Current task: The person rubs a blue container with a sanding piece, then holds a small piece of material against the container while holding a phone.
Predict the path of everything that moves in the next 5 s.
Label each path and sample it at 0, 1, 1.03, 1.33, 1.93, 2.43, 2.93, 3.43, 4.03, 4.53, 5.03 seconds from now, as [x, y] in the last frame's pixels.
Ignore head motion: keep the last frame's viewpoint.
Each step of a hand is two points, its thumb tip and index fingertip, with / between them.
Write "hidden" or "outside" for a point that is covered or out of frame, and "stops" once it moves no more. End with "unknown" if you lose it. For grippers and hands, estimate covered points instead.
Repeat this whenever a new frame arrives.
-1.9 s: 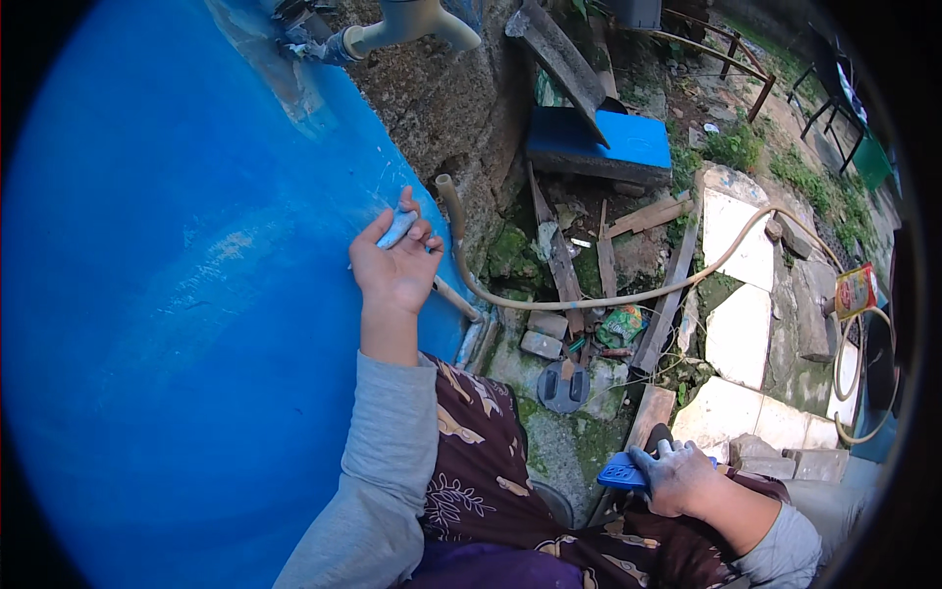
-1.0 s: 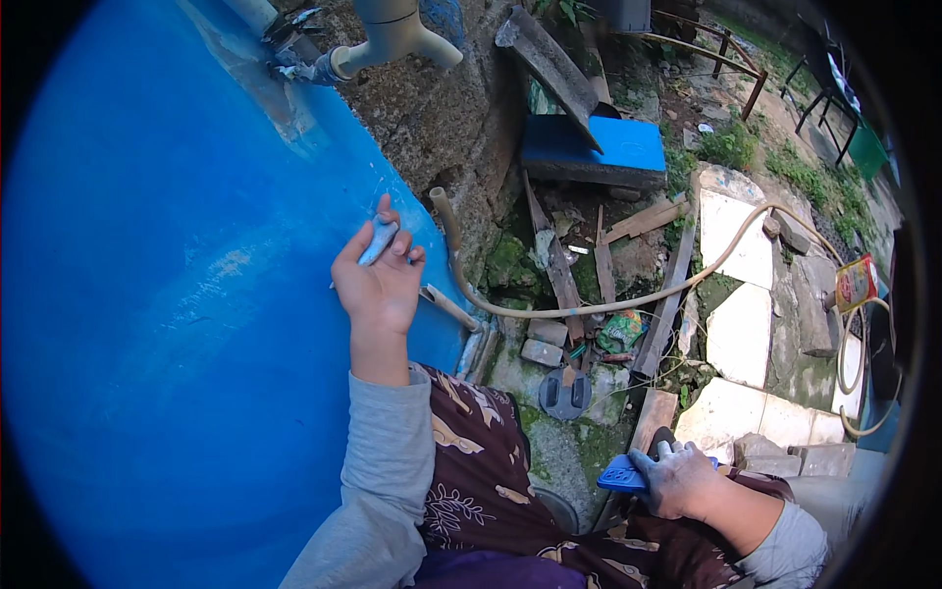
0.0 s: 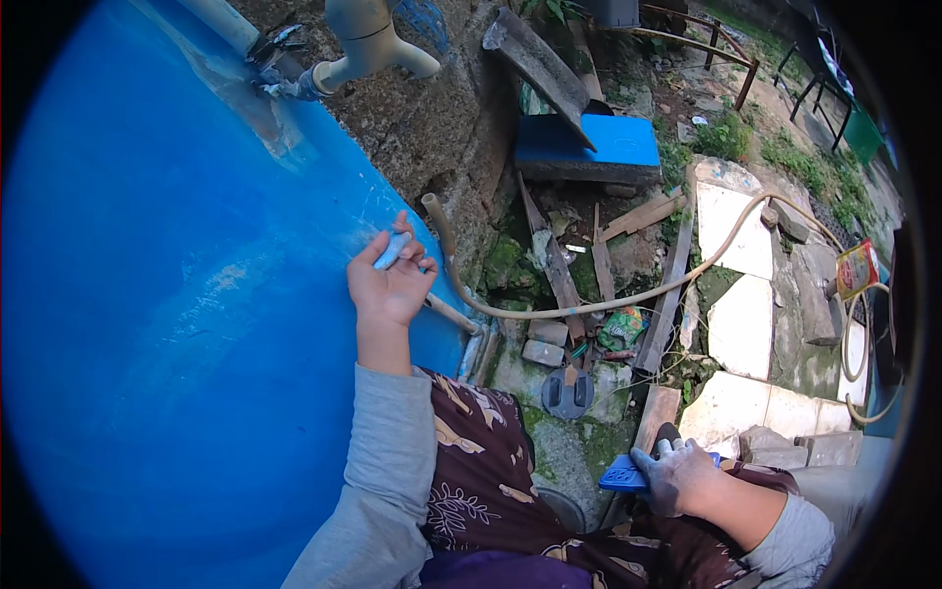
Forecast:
small pale blue sanding piece: [391, 250] [368, 250] [374, 250] [359, 255] [385, 249] [387, 251] [381, 252] [407, 250] [387, 249] [406, 248] [392, 250]
left hand: [383, 233]/[403, 210] [364, 232]/[381, 203] [362, 231]/[378, 200] [352, 236]/[365, 206] [379, 236]/[395, 208] [380, 235]/[392, 210] [370, 236]/[383, 204] [399, 238]/[414, 215] [372, 235]/[387, 204] [398, 235]/[414, 211] [383, 236]/[396, 207]

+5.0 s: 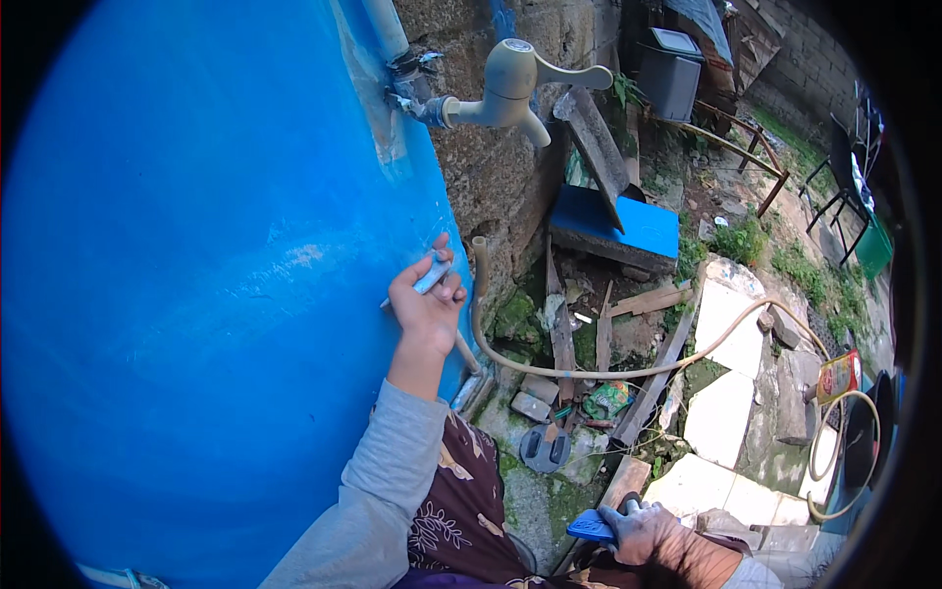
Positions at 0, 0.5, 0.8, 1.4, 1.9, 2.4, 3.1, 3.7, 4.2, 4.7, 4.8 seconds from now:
left hand: [428, 260]/[445, 237] [426, 257]/[443, 232] [427, 258]/[444, 236] [441, 260]/[458, 242] [438, 259]/[452, 245] [445, 265]/[456, 253] [442, 265]/[454, 254] [436, 257]/[452, 239] [422, 256]/[437, 232] [416, 252]/[434, 226] [426, 255]/[445, 232]

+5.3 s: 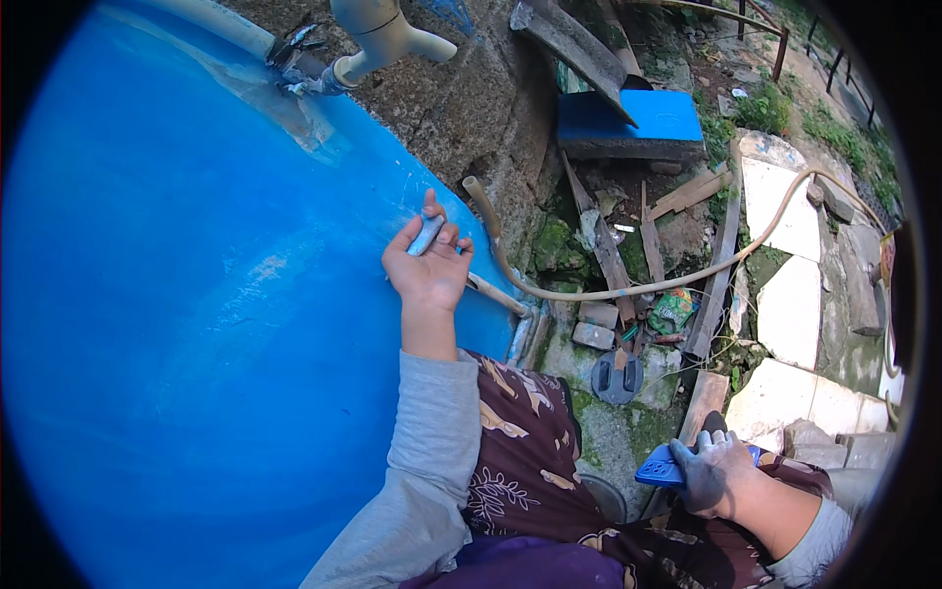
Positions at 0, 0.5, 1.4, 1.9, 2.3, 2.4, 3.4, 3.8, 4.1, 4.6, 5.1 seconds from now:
small pale blue sanding piece: [427, 234] [408, 237] [426, 237] [427, 238] [428, 236] [413, 236] [433, 235] [427, 235] [423, 237] [389, 242] [413, 238]
left hand: [416, 220]/[430, 191] [402, 221]/[414, 191] [416, 219]/[429, 191] [421, 223]/[436, 197] [423, 222]/[436, 194] [406, 218]/[416, 188] [421, 219]/[436, 192] [418, 216]/[432, 188] [413, 220]/[426, 191] [381, 224]/[389, 188] [409, 222]/[422, 193]
right hand: [694, 495]/[684, 443] [692, 499]/[684, 441] [695, 492]/[686, 442] [681, 492]/[681, 439] [684, 496]/[683, 441] [682, 493]/[681, 437] [685, 492]/[684, 444] [687, 491]/[684, 442] [685, 485]/[679, 442] [680, 476]/[678, 441] [679, 476]/[676, 441]

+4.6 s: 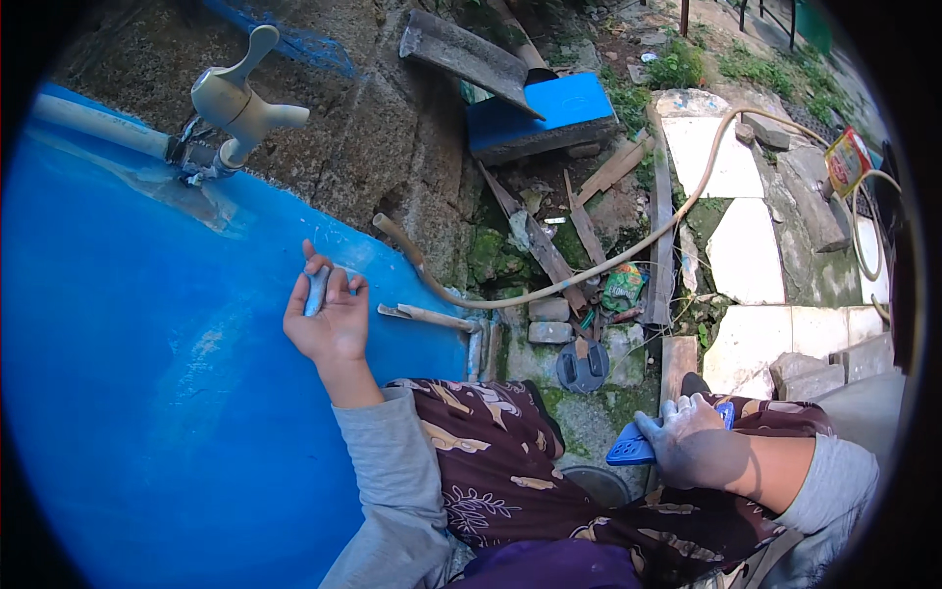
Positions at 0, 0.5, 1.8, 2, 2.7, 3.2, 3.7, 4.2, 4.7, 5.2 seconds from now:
small pale blue sanding piece: [316, 292] [340, 282] [320, 290] [351, 275] [349, 275] [328, 288] [330, 283] [351, 276] [335, 284] [317, 289]
left hand: [305, 276]/[306, 241] [333, 268]/[340, 238] [316, 271]/[317, 237] [344, 263]/[351, 233] [338, 264]/[344, 231] [324, 272]/[328, 241] [317, 271]/[318, 238] [341, 262]/[350, 233] [325, 270]/[330, 239] [303, 275]/[304, 240]

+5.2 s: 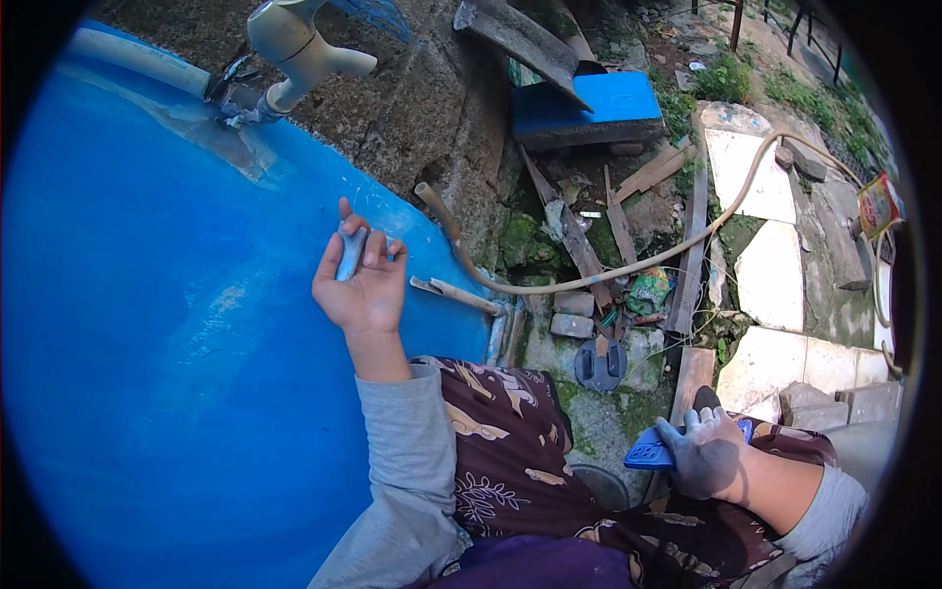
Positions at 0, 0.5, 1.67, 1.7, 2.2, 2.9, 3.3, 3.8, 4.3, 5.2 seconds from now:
small pale blue sanding piece: [352, 253] [385, 243] [397, 239] [401, 237] [363, 251] [387, 245] [371, 251] [355, 253] [387, 242] [370, 249]
left hand: [339, 237]/[344, 201] [370, 229]/[381, 197] [377, 227]/[388, 197] [393, 224]/[405, 194] [353, 234]/[359, 201] [378, 229]/[384, 197] [362, 234]/[368, 203] [348, 235]/[356, 203] [376, 228]/[384, 198] [367, 232]/[374, 201]

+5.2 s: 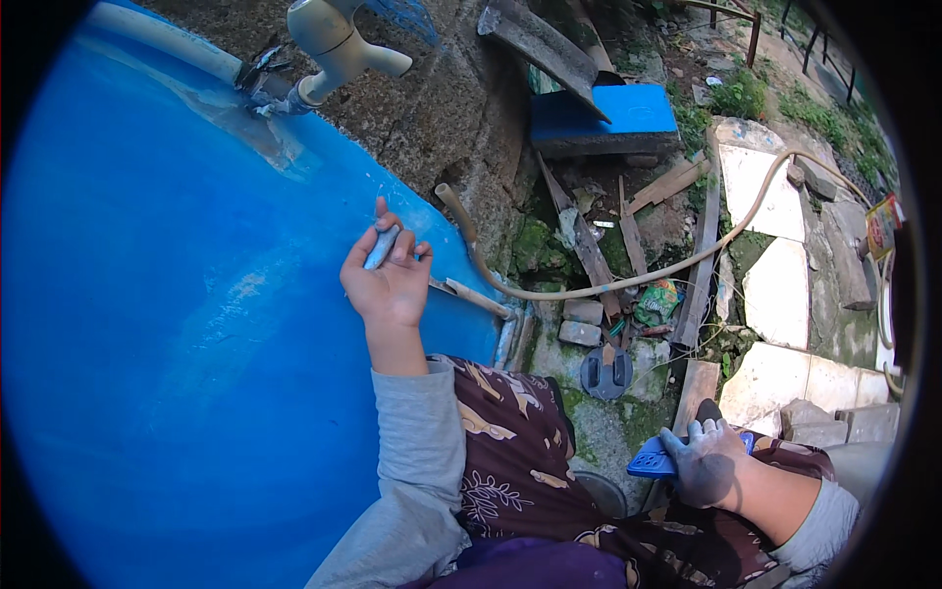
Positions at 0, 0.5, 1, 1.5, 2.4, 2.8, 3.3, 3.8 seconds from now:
small pale blue sanding piece: [381, 247] [379, 247] [405, 238] [393, 244] [359, 254] [367, 253] [402, 239] [394, 246]
left hand: [379, 230]/[387, 200] [366, 232]/[374, 200] [393, 224]/[402, 193] [390, 230]/[399, 201] [351, 238]/[356, 203] [360, 235]/[365, 203] [394, 226]/[408, 196] [388, 230]/[398, 202]

